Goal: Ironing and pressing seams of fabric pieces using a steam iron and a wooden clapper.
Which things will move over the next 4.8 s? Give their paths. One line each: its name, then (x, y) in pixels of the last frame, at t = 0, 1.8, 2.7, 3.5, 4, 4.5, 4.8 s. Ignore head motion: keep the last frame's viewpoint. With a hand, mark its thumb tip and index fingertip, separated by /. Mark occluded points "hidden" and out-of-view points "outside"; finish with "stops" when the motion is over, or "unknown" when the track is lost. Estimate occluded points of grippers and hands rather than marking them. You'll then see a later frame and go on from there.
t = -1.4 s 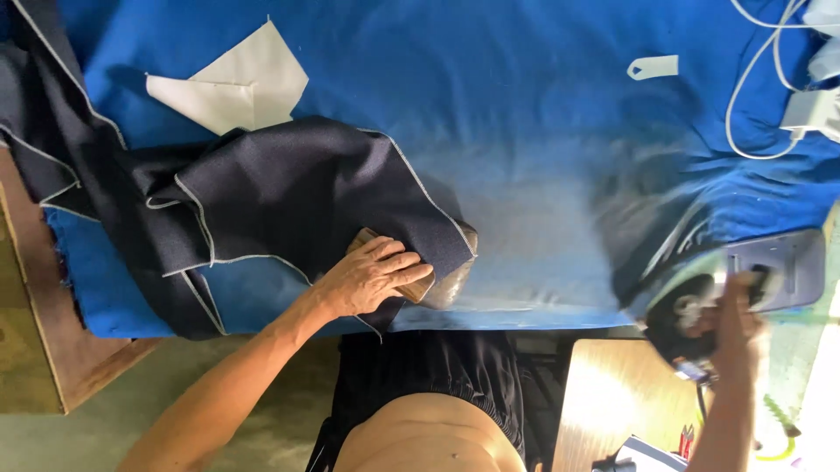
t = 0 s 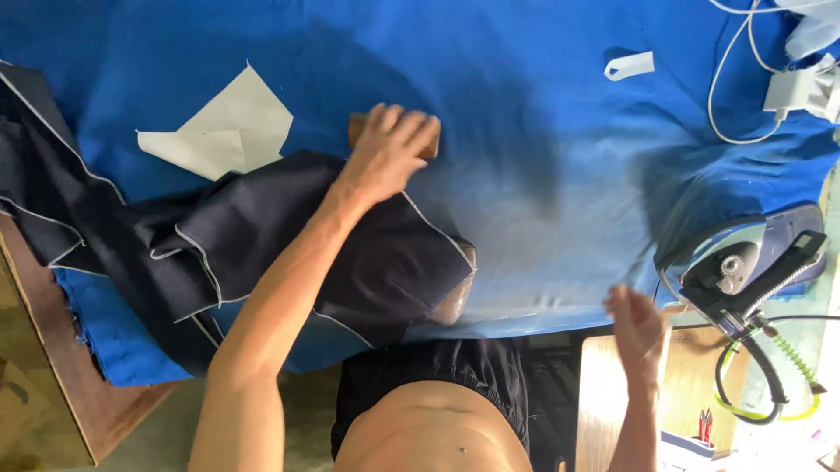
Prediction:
wooden clapper block: (394, 135) (411, 119) stops
navy fabric piece with white edging: (79, 223) (79, 223) (106, 217) (128, 325) (170, 393) (329, 216) (309, 197)
right hand: (623, 287)/(616, 295) (334, 343)/(344, 336) (431, 280)/(429, 277) outside/(135, 437) (303, 378)/(323, 370) (451, 263)/(463, 275) (501, 245)/(521, 224)

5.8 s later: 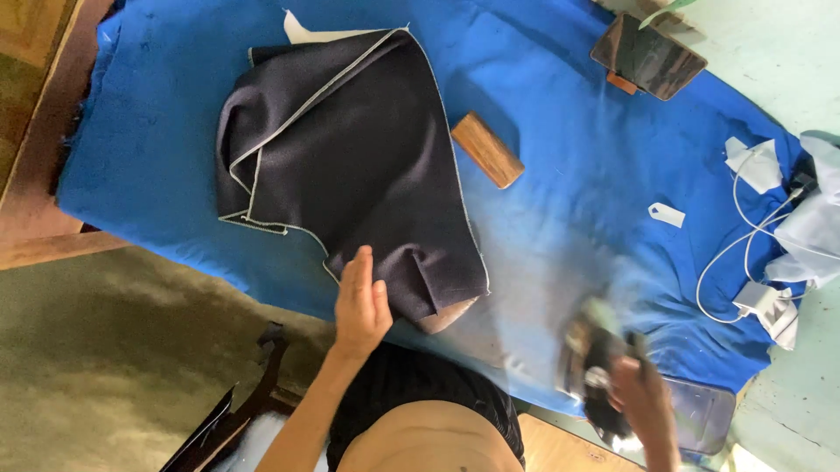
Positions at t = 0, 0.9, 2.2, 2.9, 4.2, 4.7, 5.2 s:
steam iron: (601, 367) (440, 252) (431, 254) (430, 257) (436, 300) (430, 261) (431, 293)
wooden clapper block: (487, 149) (487, 149) (487, 149) (494, 151) (262, 228) (281, 227) (282, 217)
left hand: (379, 283)/(366, 256) (396, 263)/(381, 236) (358, 167)/(366, 143) (499, 186)/(533, 147) (269, 219)/(264, 184) (292, 226)/(285, 185) (292, 210)/(286, 174)
right hand: (619, 362)/(610, 365) (418, 220)/(454, 232) (411, 235)/(430, 270) (395, 252)/(417, 283) (407, 299)/(425, 323) (404, 234)/(421, 276) (399, 283)/(422, 306)

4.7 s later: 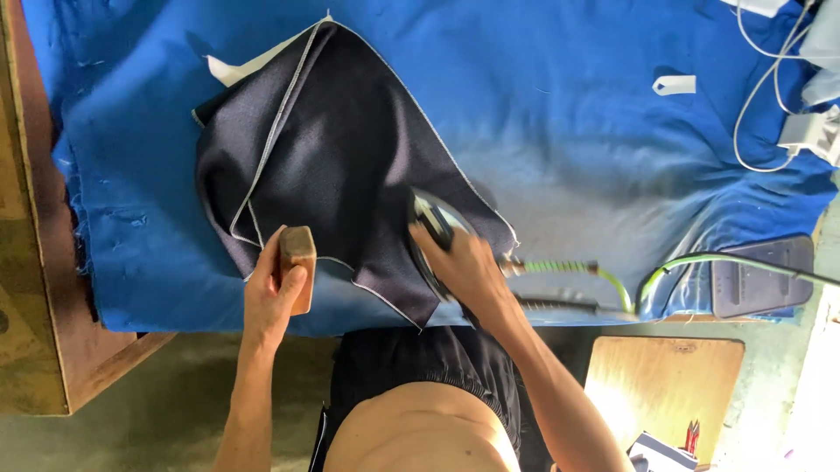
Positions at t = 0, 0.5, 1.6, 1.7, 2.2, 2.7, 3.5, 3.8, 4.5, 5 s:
steam iron: (449, 243) (463, 271) (434, 228) (435, 230) (487, 305) (552, 332) (603, 283) stops
wooden clapper block: (298, 267) (295, 258) (319, 232) (342, 211) (419, 225) (452, 255) (452, 217) (460, 83) stops
navy fabric piece with white edging: (335, 170) (335, 170) (335, 170) (335, 170) (335, 170) (335, 170) (335, 170) (335, 170) (347, 189) (341, 197)
left hand: (307, 265)/(283, 228) (300, 250)/(279, 217) (329, 234)/(304, 193) (356, 229)/(331, 184) (435, 256)/(465, 226) (464, 285)/(496, 265) (479, 243)/(504, 221) (484, 111)/(496, 69) (300, 225)/(296, 235) (451, 273)/(459, 243)
right hand: (412, 230)/(445, 261) (427, 278)/(458, 287) (389, 218)/(426, 245) (390, 229)/(433, 253) (465, 336)/(493, 335) (558, 324)/(557, 345) (605, 293)/(610, 307) (444, 319)/(442, 303) (432, 313)/(444, 348) (567, 302)/(593, 291)

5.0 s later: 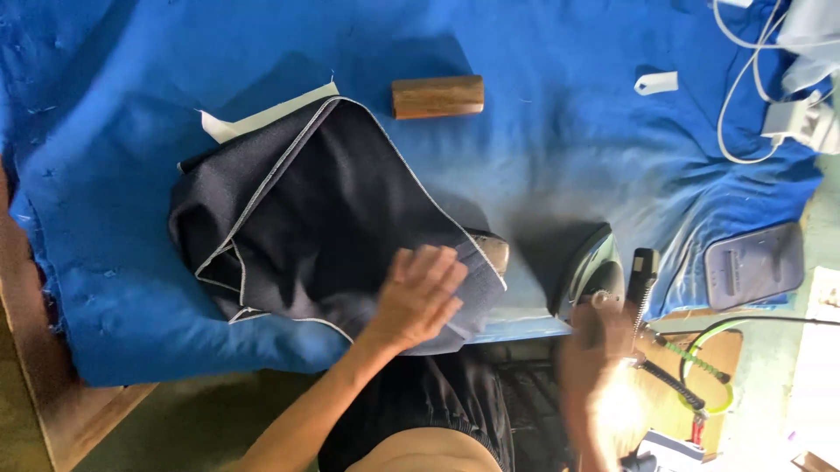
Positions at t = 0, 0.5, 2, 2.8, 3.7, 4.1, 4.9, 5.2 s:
steam iron: (601, 286) (589, 299) (480, 264) (405, 272) (479, 264) (614, 277) (648, 246) (648, 246)
navy fabric piece with white edging: (328, 223) (329, 230) (329, 230) (329, 230) (329, 230) (329, 230) (359, 228) (358, 224)
left hand: (451, 299)/(456, 267) (341, 273)/(325, 251) (383, 275)/(373, 250) (323, 288)/(314, 267) (331, 281)/(329, 260) (286, 257)/(279, 238) (284, 142)/(285, 132) (320, 140)/(306, 118)
right hand: (570, 316)/(596, 304) (596, 284)/(592, 301) (471, 215)/(491, 254) (366, 296)/(413, 290) (461, 224)/(480, 257) (636, 227)/(623, 264) (534, 261)/(544, 270) (575, 265)/(600, 253)

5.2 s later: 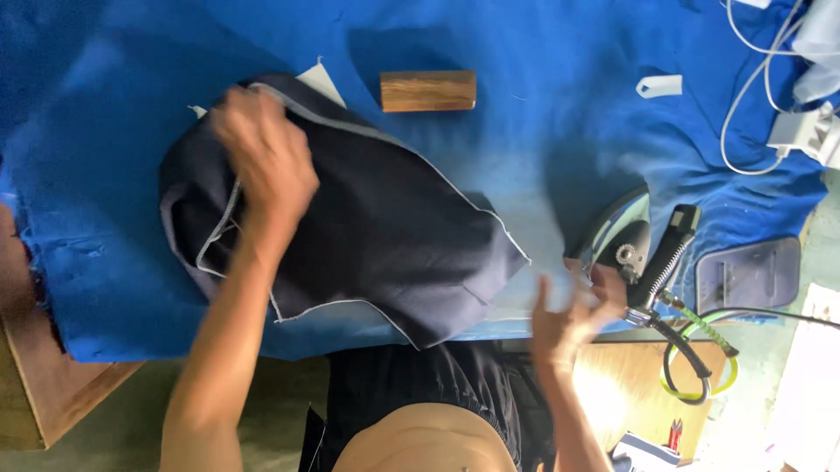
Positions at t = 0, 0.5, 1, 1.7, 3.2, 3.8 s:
steam iron: (630, 254) (619, 256) (432, 286) (408, 276) (393, 290) (431, 332)
left hand: (296, 133)/(281, 109) (363, 239)/(353, 206) (357, 282)/(348, 254) (301, 250)/(294, 228) (267, 233)/(264, 212) (349, 142)/(336, 99)
right hand: (554, 271)/(578, 262) (656, 220)/(634, 245) (404, 266)/(437, 289) (387, 245)/(415, 271) (360, 266)/(391, 279) (410, 357)/(435, 357)

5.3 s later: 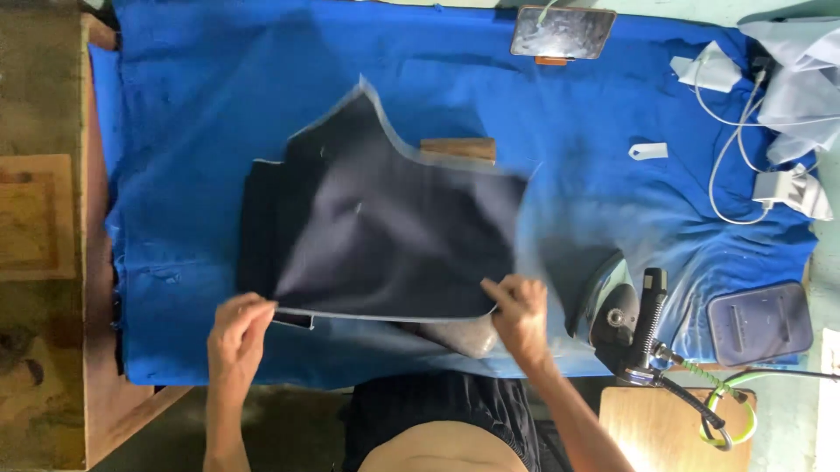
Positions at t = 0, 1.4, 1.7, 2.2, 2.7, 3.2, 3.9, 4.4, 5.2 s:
steam iron: (617, 315) (497, 354) (466, 332) (448, 311) (442, 304) (443, 294) (443, 292) (421, 283) (426, 277)
wooden clapper block: (458, 149) (458, 149) (458, 149) (458, 149) (458, 149) (458, 152) (438, 160) (265, 362) (359, 321)
navy fabric piece with white edging: (383, 229) (352, 259) (352, 252) (344, 249) stops
left hand: (271, 318)/(273, 310) (432, 268)/(432, 249) (453, 270)/(444, 259) (456, 256)/(444, 256) (450, 192)/(449, 178) (471, 172)/(484, 134) (451, 176)/(455, 138) (268, 355)/(247, 334) (383, 338)/(357, 299)
right hand: (515, 302)/(485, 285) (491, 370)/(503, 351) (432, 360)/(463, 349) (419, 343)/(450, 333) (408, 329)/(436, 322) (406, 324)/(434, 319) (406, 321)/(435, 315) (391, 301)/(427, 297) (402, 261)/(441, 265)

